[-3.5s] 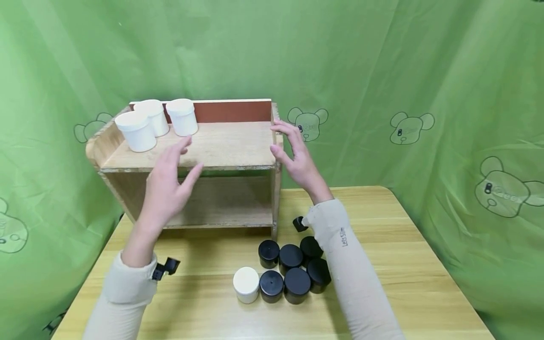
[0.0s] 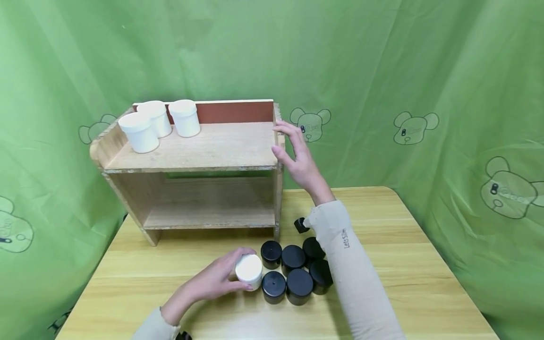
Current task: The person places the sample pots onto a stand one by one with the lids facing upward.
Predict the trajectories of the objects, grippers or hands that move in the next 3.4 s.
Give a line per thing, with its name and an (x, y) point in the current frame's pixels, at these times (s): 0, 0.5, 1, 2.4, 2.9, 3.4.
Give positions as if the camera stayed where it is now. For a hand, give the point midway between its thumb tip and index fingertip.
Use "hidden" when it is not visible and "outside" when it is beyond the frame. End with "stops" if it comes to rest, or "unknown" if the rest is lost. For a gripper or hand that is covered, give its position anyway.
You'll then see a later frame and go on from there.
white sample pot with lid: (249, 271) (246, 253) (243, 231) (195, 139) (181, 126) (176, 127)
left hand: (267, 268) (265, 251) (260, 228) (208, 135) (196, 122) (191, 120)

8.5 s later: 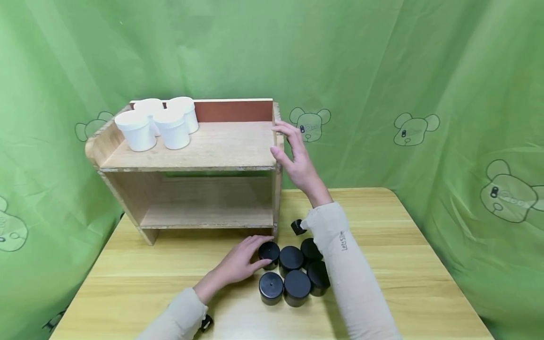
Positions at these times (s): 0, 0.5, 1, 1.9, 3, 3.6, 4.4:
black sample pot with lid: (269, 254) (269, 255) (269, 255) (263, 239) (245, 199) (236, 165) (224, 128)
left hand: (286, 247) (286, 249) (286, 249) (279, 235) (259, 196) (249, 162) (238, 123)

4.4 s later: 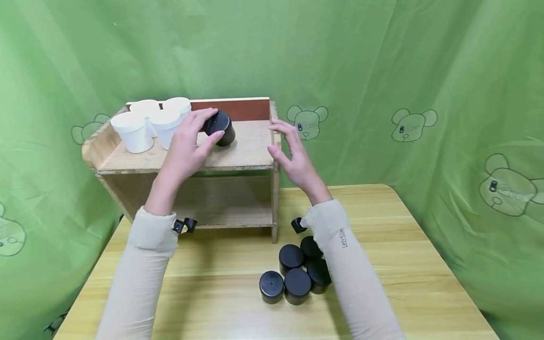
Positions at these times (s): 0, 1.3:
left hand: (235, 123) (230, 111)

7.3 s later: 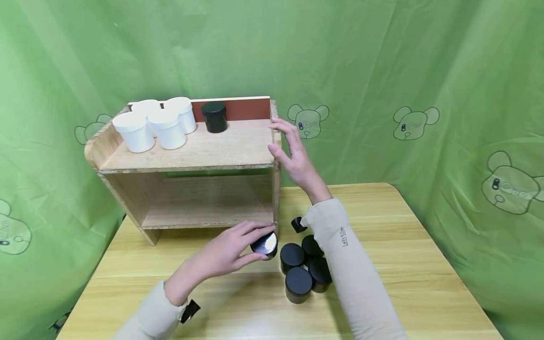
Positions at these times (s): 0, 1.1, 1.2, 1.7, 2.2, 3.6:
black sample pot with lid: (264, 245) (237, 191) (233, 184) (216, 145) (212, 127) (212, 127)
left hand: (284, 241) (256, 184) (252, 178) (233, 137) (227, 117) (228, 115)

